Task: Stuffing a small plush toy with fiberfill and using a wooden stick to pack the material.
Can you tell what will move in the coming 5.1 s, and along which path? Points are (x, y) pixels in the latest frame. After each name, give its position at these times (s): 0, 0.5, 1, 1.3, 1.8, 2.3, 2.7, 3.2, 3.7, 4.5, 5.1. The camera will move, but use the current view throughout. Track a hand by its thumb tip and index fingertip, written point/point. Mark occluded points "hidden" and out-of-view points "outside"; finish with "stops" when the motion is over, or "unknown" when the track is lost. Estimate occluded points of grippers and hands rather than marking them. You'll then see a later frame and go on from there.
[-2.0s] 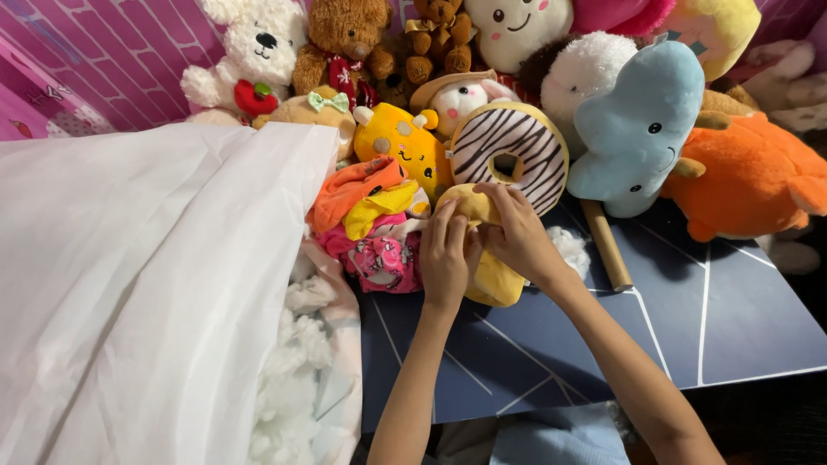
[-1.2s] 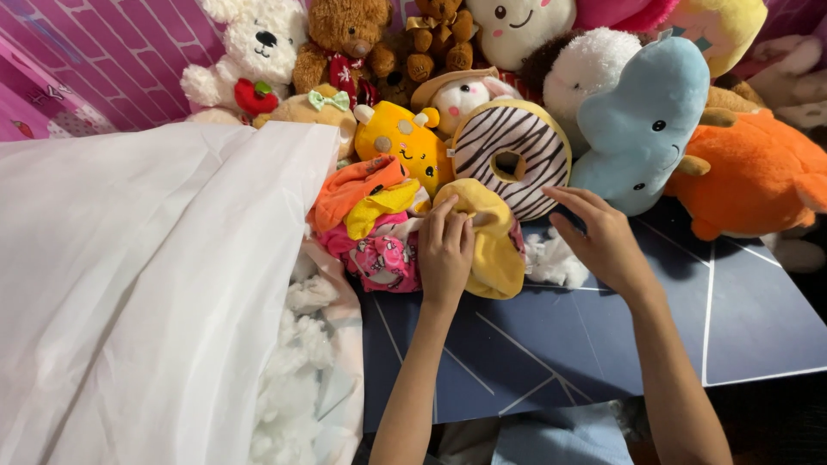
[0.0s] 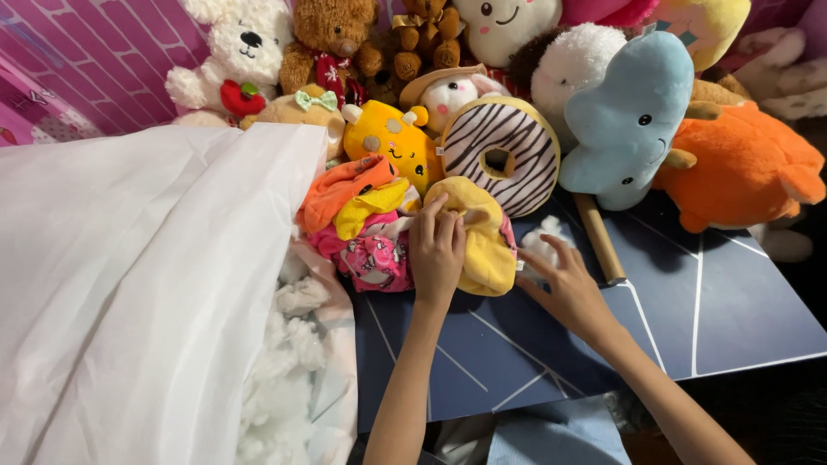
clump of white fiberfill: (543, 248) (537, 248) (497, 234) (485, 229) (475, 217) (473, 237) (480, 238) (484, 235) (488, 233) (477, 242) (478, 237)
left hand: (460, 218)/(456, 220) (460, 218)/(456, 222) (464, 223)/(460, 230) (463, 227)/(460, 229) (457, 228)/(456, 238) (460, 223)/(454, 230) (460, 224)/(457, 230) (468, 226)/(464, 236) (465, 221)/(463, 223) (459, 219)/(458, 226) (458, 219)/(456, 225)
right hand: (517, 284)/(517, 251) (534, 266)/(537, 261) (498, 245)/(505, 244) (488, 238)/(488, 205) (483, 226)/(473, 198) (478, 257)/(467, 230) (477, 232)/(479, 225) (488, 212)/(483, 196) (487, 219)/(493, 194) (467, 213)/(474, 186) (484, 222)/(479, 183)

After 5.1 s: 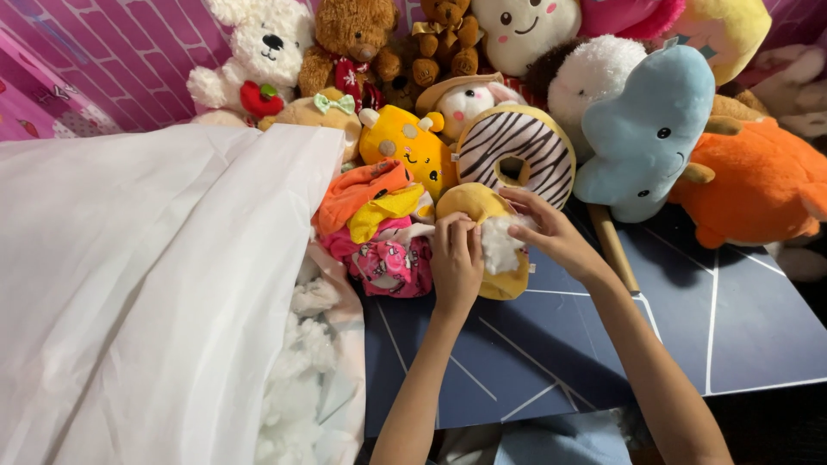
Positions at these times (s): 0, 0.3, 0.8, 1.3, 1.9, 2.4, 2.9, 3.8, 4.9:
clump of white fiberfill: (500, 243) (500, 244) (485, 239) (489, 240) (500, 251) (491, 245) (493, 231) (492, 233) (485, 224)
right hand: (502, 228)/(498, 189) (512, 241)/(518, 227) (497, 234)/(495, 223) (499, 225)/(487, 195) (490, 228)/(486, 196) (500, 216)/(490, 192) (487, 247)/(485, 196) (485, 257)/(481, 191) (488, 237)/(481, 193)

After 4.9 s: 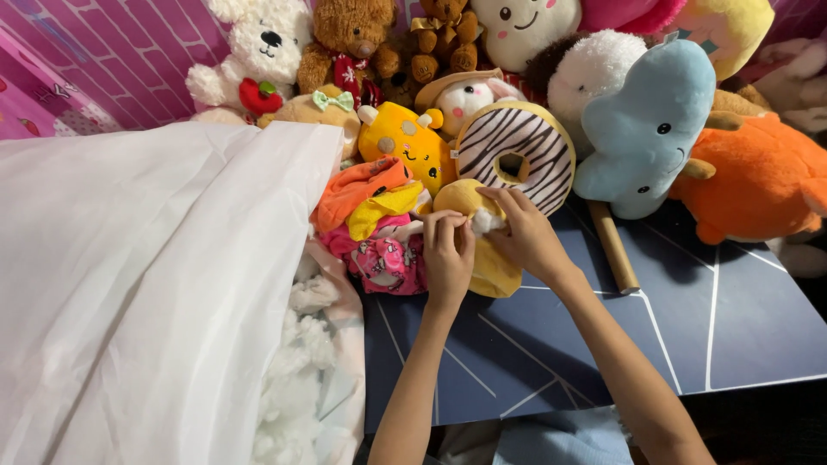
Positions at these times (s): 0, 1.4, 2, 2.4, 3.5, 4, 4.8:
brown cylindrical stick: (614, 247) (611, 240) (594, 228) (594, 228) hidden (607, 233) (619, 255)
right hand: (488, 234)/(480, 190) (584, 228)/(589, 219) (547, 249)/(540, 228) (544, 240)/(541, 234) (541, 231)/(543, 202) (615, 258)/(626, 230) (640, 225)/(637, 258)

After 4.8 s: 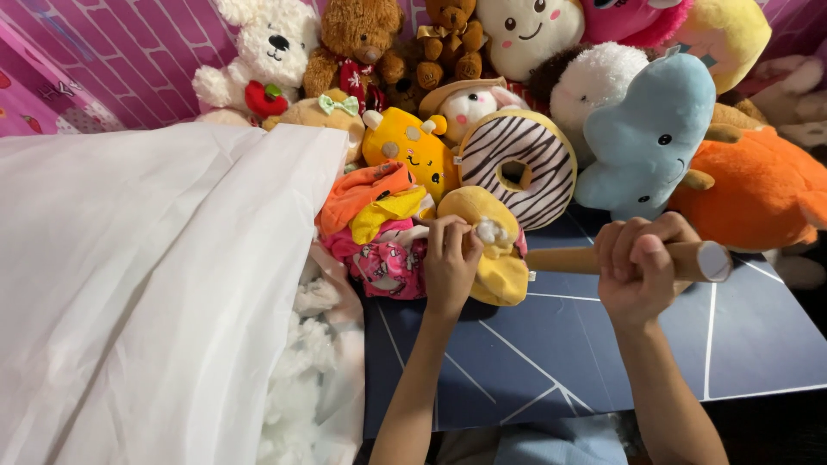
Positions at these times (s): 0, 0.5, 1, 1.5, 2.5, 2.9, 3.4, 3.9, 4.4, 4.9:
yellow donut plush cover: (488, 247) (483, 247) (483, 243) (487, 244) (483, 236) (482, 237) (474, 231) (475, 222) (482, 226) (475, 220)
brown cylindrical stick: (623, 261) (534, 237) (516, 225) (578, 246) (536, 252) (569, 252) (514, 259) (517, 241) (512, 267) (506, 249)
left hand: (471, 231)/(468, 234) (455, 223)/(454, 235) stops
right hand: (644, 232)/(640, 264) (548, 218)/(540, 241) (504, 206)/(496, 223) (609, 246)/(579, 231) (543, 262)/(530, 244) (601, 253)/(578, 244) (500, 259)/(497, 254) (509, 234)/(505, 240) (498, 278)/(500, 264) (490, 249)/(487, 239)

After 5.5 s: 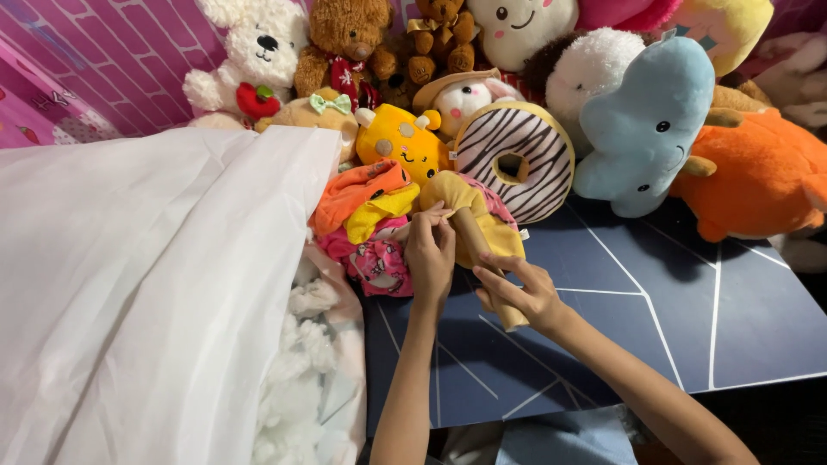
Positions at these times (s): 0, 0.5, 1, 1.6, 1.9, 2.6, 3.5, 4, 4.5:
brown cylindrical stick: (488, 269) (492, 248) (508, 274) (506, 245) (521, 253) (513, 245) (502, 248) (534, 271) (542, 265)
left hand: (445, 214)/(443, 224) (448, 214)/(442, 226) (449, 215)/(449, 221) (452, 216)/(448, 225) (448, 210)/(447, 216) (447, 212)/(448, 218) (446, 214)/(445, 224) (464, 220)/(462, 199) (461, 205)/(458, 206)
right hand: (479, 287)/(475, 273) (475, 247)/(471, 238) (502, 294)/(498, 282) (487, 237)/(482, 233) (511, 260)/(505, 248) (502, 249)/(495, 239) (490, 246)/(483, 238) (539, 287)/(529, 274) (539, 281)/(531, 266)

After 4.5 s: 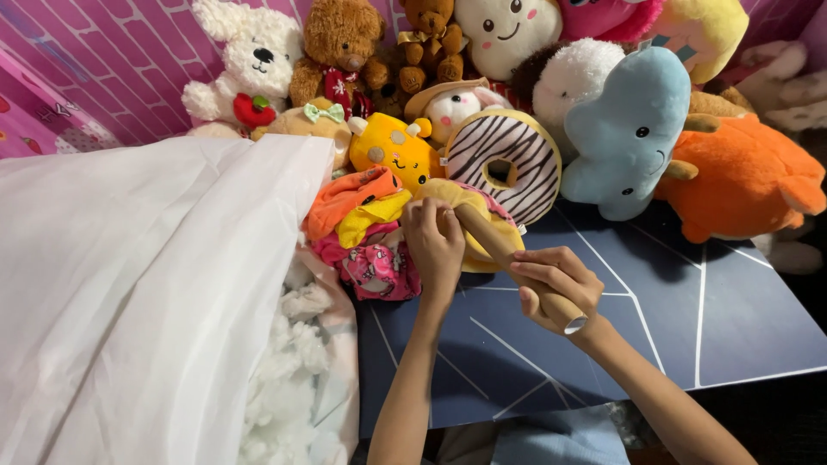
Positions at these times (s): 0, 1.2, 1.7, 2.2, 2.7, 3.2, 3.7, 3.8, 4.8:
yellow donut plush cover: (476, 223) (455, 226) (468, 229) (469, 228) (467, 227) (487, 218) (497, 223) (494, 217) (482, 227)
brown cylindrical stick: (519, 266) (487, 254) (602, 266) (565, 251) (534, 253) stops
left hand: (448, 211)/(446, 212) (445, 219)/(446, 221) (439, 211)/(441, 212) (435, 220)/(433, 199) (434, 233)/(430, 191) (461, 234)/(431, 189) (470, 255)/(449, 190) (466, 246)/(447, 188) (476, 243)/(457, 201)
right hand: (520, 283)/(513, 269) (472, 253)/(467, 247) (634, 287)/(612, 264) (566, 281)/(554, 258) (497, 237)/(482, 220) (531, 199)/(519, 201) (543, 205)/(541, 214) (540, 199)/(540, 209) (518, 205)/(499, 211)

